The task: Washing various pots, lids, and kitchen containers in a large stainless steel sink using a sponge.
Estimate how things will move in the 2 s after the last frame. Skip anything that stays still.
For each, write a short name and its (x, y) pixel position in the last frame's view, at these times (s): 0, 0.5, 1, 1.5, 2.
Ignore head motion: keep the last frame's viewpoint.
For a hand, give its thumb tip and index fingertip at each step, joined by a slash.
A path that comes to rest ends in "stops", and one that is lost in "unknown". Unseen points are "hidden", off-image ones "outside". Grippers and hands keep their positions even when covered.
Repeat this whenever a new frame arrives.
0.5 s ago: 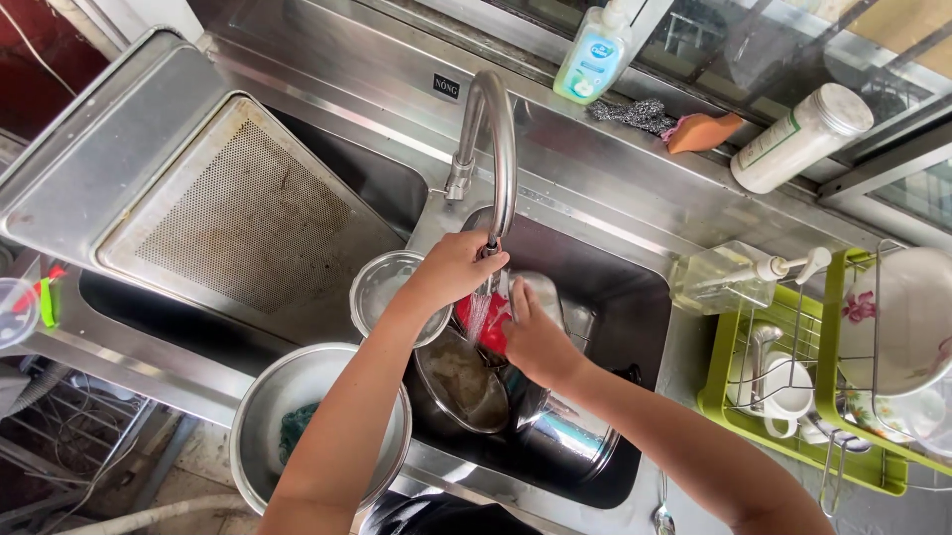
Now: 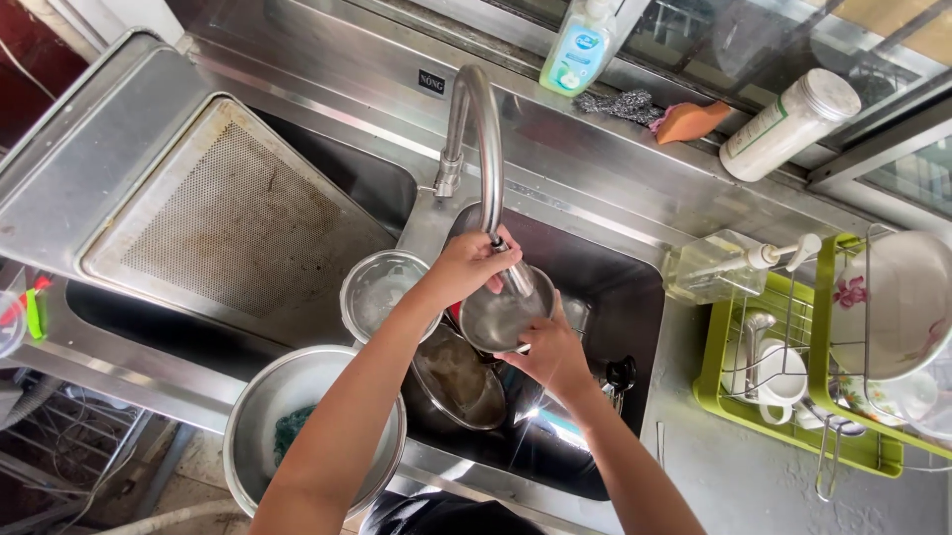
small stainless steel bowl: (506, 309) (517, 311) (518, 312) (540, 375) (799, 455)
curved steel faucet spout: (489, 153) (475, 155) (473, 163) (458, 169) (454, 166)
left hand: (518, 253)/(516, 259) (517, 248)/(517, 251) (510, 259)/(507, 266) (499, 259)/(494, 262) (505, 257)/(500, 261)
right hand: (502, 363)/(522, 345) (510, 359)/(527, 349) (505, 361)/(522, 346) (607, 376)/(560, 382) (827, 497)/(791, 464)

